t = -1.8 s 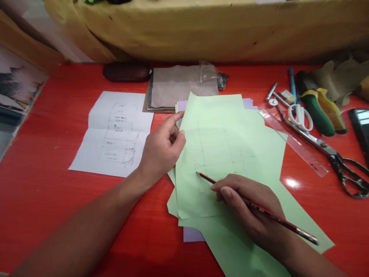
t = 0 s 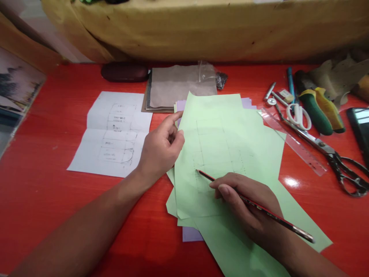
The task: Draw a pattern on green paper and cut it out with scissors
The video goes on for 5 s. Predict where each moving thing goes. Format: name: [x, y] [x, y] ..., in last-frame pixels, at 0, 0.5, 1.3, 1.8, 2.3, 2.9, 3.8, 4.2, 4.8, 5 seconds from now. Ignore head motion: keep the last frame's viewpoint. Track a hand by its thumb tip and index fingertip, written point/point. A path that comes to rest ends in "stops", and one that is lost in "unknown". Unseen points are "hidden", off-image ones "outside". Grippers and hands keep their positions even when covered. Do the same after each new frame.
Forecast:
red and black pencil: [255, 205] [257, 206] [263, 197] [320, 210] [346, 227] [309, 200] [283, 202] [240, 174] [238, 175] [236, 175]
green paper sheet with pencil sketch: [216, 155] [216, 154] [217, 158] [222, 161] [212, 165] [223, 165] [223, 174] [225, 173] [228, 170] [228, 170]
left hand: [180, 133]/[182, 113] [180, 132]/[183, 113] [185, 138]/[186, 113] [182, 134]/[191, 120] [199, 123]/[215, 121] [220, 126]/[224, 110] [187, 137]/[195, 129] [186, 135]/[194, 127] [186, 132]/[195, 127] [185, 132]/[195, 128]
right hand: [220, 185]/[210, 190] [222, 186]/[212, 192] [234, 179]/[220, 188] [287, 179]/[257, 187] [323, 199]/[270, 195] [292, 179]/[254, 183] [251, 174]/[233, 186] [214, 156]/[204, 166] [209, 159]/[201, 168] [208, 160]/[199, 166]

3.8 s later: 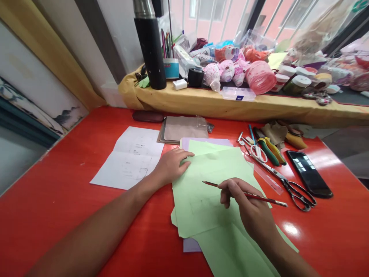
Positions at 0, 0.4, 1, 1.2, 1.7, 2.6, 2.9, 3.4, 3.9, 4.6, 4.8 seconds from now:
red and black pencil: [245, 194] [223, 181] [223, 184] [221, 184] [220, 185] [220, 186] [221, 184] [225, 180] [227, 181] [233, 182] [231, 181]
right hand: [228, 178]/[220, 190] [208, 170]/[201, 179] [205, 174]/[199, 181] [204, 175]/[198, 180] [203, 176]/[198, 182] [202, 176]/[197, 183] [204, 174]/[198, 180] [210, 169]/[204, 176] [213, 169]/[206, 178] [219, 170]/[211, 179] [219, 170]/[210, 180]

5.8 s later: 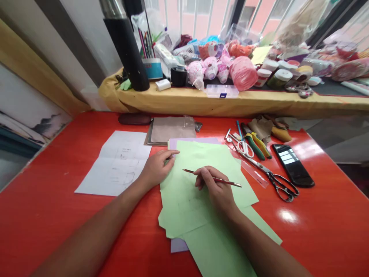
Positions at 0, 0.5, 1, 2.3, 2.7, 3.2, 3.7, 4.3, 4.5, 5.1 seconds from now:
red and black pencil: [212, 178] [215, 178] [213, 180] [212, 178] [211, 178] [209, 182] [212, 179] [213, 182] [211, 181] [213, 193]
green paper sheet with pencil sketch: [205, 185] [204, 187] [205, 187] [203, 186] [201, 186] [203, 186] [205, 186] [209, 193] [208, 193] [209, 190]
left hand: [173, 158]/[178, 153] [172, 158]/[177, 153] [171, 158]/[177, 152] [170, 160]/[174, 154] [171, 158]/[176, 153] [171, 157]/[176, 153] [172, 159]/[177, 153] [178, 167]/[185, 160] stops
right hand: [199, 167]/[193, 177] [205, 167]/[197, 177] [201, 169]/[195, 180] [201, 168]/[195, 178] [201, 169]/[194, 178] [196, 173]/[191, 183] [201, 168]/[195, 179] [201, 171]/[195, 181] [199, 169]/[194, 180] [199, 181]/[194, 190]

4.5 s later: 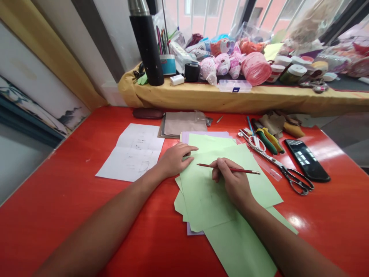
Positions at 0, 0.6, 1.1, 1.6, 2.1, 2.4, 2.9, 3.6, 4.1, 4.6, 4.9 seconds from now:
red and black pencil: [228, 168] [231, 179] [227, 179] [226, 180] [225, 180] [225, 181] [229, 179] [234, 178] [227, 182] stops
right hand: [217, 157]/[210, 169] [217, 167]/[212, 177] [212, 169]/[207, 177] [211, 170]/[206, 177] [209, 171]/[205, 179] [209, 171]/[206, 180] [214, 169]/[209, 176] [220, 166]/[214, 175] [211, 172]/[206, 179] stops

